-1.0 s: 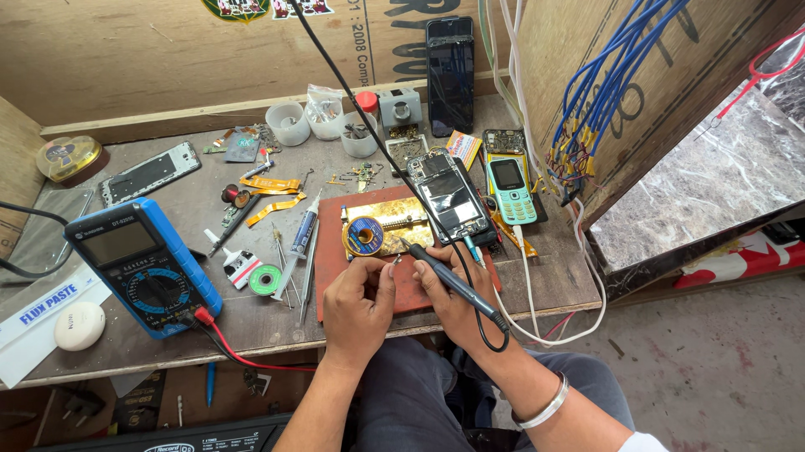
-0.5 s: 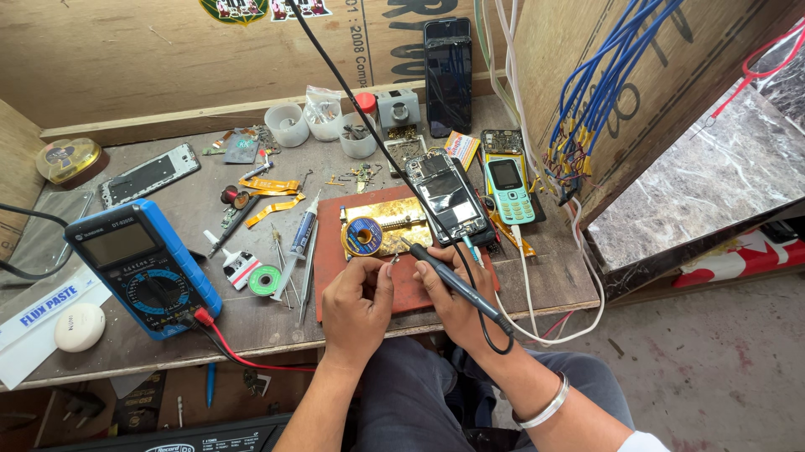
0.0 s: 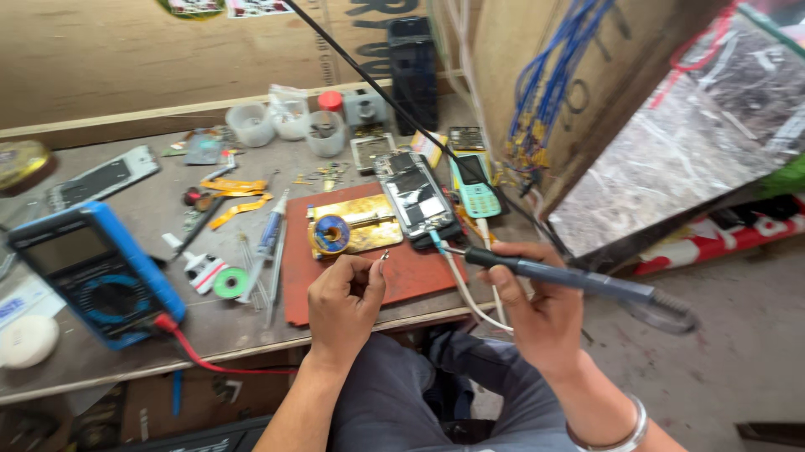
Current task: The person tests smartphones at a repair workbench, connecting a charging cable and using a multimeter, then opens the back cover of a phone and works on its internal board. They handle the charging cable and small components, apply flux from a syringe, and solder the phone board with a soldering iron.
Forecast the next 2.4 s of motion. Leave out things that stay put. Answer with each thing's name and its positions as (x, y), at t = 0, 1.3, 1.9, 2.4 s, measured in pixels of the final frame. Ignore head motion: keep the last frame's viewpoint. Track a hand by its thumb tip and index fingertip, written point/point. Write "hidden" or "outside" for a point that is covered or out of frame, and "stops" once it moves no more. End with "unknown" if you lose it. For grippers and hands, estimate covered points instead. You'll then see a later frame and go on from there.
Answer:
grey-blue soldering iron: (566, 277) (734, 270) (696, 253) (628, 222)
small metal component: (384, 256) (539, 204) (486, 204) (495, 229)
left hand: (381, 264)/(372, 270) (530, 211)/(522, 206) (474, 207)/(468, 202) (493, 229)/(484, 224)
right hand: (496, 270)/(498, 249) (637, 213)/(644, 190) (633, 227)/(630, 202) (580, 209)/(604, 171)

